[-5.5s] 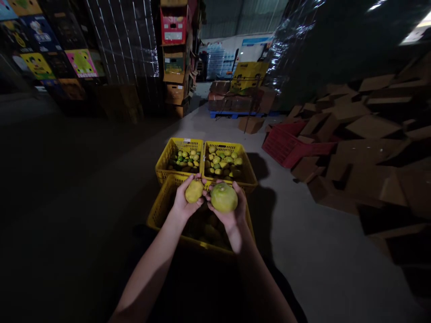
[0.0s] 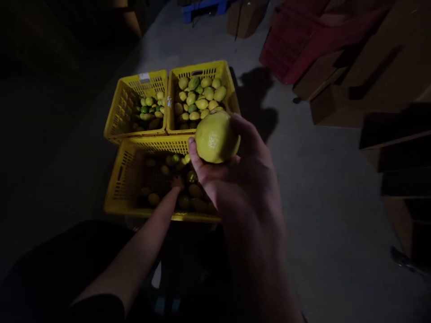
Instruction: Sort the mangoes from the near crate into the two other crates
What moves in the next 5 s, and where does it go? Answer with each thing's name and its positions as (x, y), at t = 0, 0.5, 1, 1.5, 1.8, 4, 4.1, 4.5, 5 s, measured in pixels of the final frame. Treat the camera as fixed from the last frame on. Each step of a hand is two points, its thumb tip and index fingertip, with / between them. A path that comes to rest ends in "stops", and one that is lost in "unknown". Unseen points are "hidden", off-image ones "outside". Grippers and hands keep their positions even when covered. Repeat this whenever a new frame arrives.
large yellow-green mango: (217, 137) (207, 137) (136, 161) (139, 168) (139, 165) (183, 318) (173, 281) (111, 266) (112, 265)
round yellow-green mango: hidden (165, 170) (110, 167) (116, 170) (111, 171) (111, 292) (111, 263) (95, 242) (98, 247)
right hand: (232, 117)/(233, 118) (220, 113)/(220, 116) (124, 141)/(138, 137) (127, 158)/(137, 151) (123, 152)/(135, 149) outside/(182, 289) (169, 288)/(170, 254) (88, 294)/(118, 237) (84, 282)/(117, 235)

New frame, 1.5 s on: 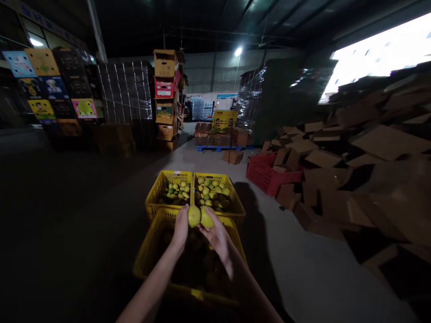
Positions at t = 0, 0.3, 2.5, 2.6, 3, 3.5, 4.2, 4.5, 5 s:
large yellow-green mango: (207, 217) (208, 216) outside outside (187, 282) (186, 283) (189, 287) (192, 280) (201, 291)
round yellow-green mango: (194, 216) (194, 215) outside (155, 317) (159, 275) (165, 276) (167, 280) (162, 269) (174, 293)
left hand: (190, 203)/(193, 211) (189, 202)/(193, 209) outside (150, 293)/(160, 301) (151, 257)/(162, 254) (161, 264)/(168, 259) (167, 266)/(175, 271) (166, 269)/(166, 257) (178, 301)/(174, 288)
right hand: (207, 210)/(205, 209) (206, 207)/(205, 208) outside outside/(211, 319) (177, 296)/(186, 265) (178, 282)/(183, 266) (188, 275)/(182, 281) (187, 280)/(188, 270) (193, 296)/(200, 278)

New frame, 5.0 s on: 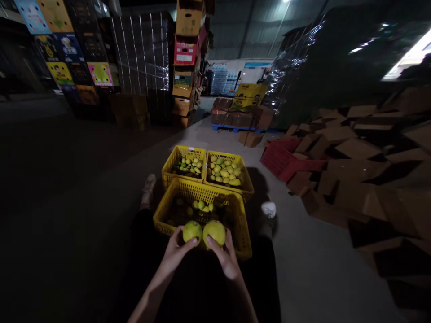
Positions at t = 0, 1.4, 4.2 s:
large yellow-green mango: (214, 234) (215, 247) (219, 218)
round yellow-green mango: (192, 233) (193, 243) hidden
left hand: (195, 238)/(191, 231) (194, 254)/(194, 228) (175, 240)/(178, 228)
right hand: (208, 236)/(213, 227) (206, 254)/(214, 232) (219, 223)/(222, 217)

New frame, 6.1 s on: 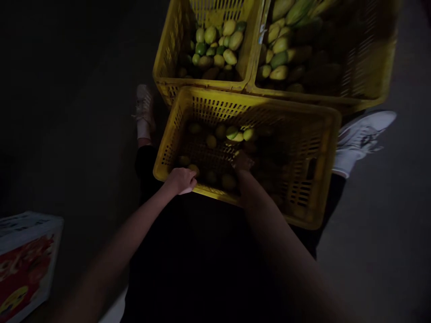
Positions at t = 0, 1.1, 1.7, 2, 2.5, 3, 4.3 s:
large yellow mango: hidden (247, 179) (247, 180) (247, 175) (275, 201) (284, 299) (261, 305)
small green mango: hidden hidden hidden (216, 153) (181, 200) (190, 291) (196, 320)
left hand: (193, 179)/(191, 182) (205, 153)/(204, 148) (236, 144)/(238, 136) (217, 147)/(216, 146) (165, 192)/(186, 187) outside/(181, 257) outside/(191, 286)

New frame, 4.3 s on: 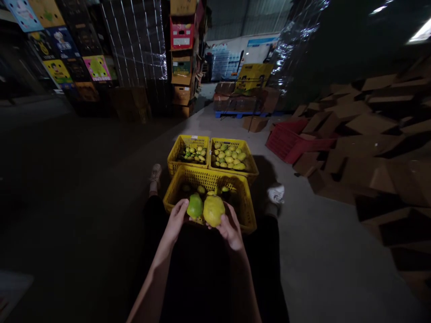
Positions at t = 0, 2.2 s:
small green mango: (195, 206) (202, 213)
left hand: (188, 200)/(193, 205) (201, 206)/(201, 208)
right hand: (221, 214)/(221, 202) (221, 214)/(217, 211)

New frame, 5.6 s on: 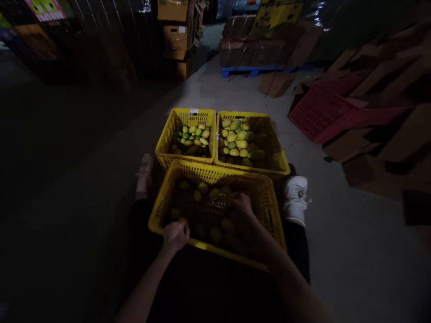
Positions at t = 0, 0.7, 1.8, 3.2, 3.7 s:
small yellow mango: hidden (226, 229) (234, 230) outside outside
long yellow mango: hidden hidden (205, 197) (197, 296) hidden
left hand: (185, 226)/(184, 229) (192, 221)/(188, 218) (207, 199)/(204, 199) (178, 306)/(203, 280) unknown

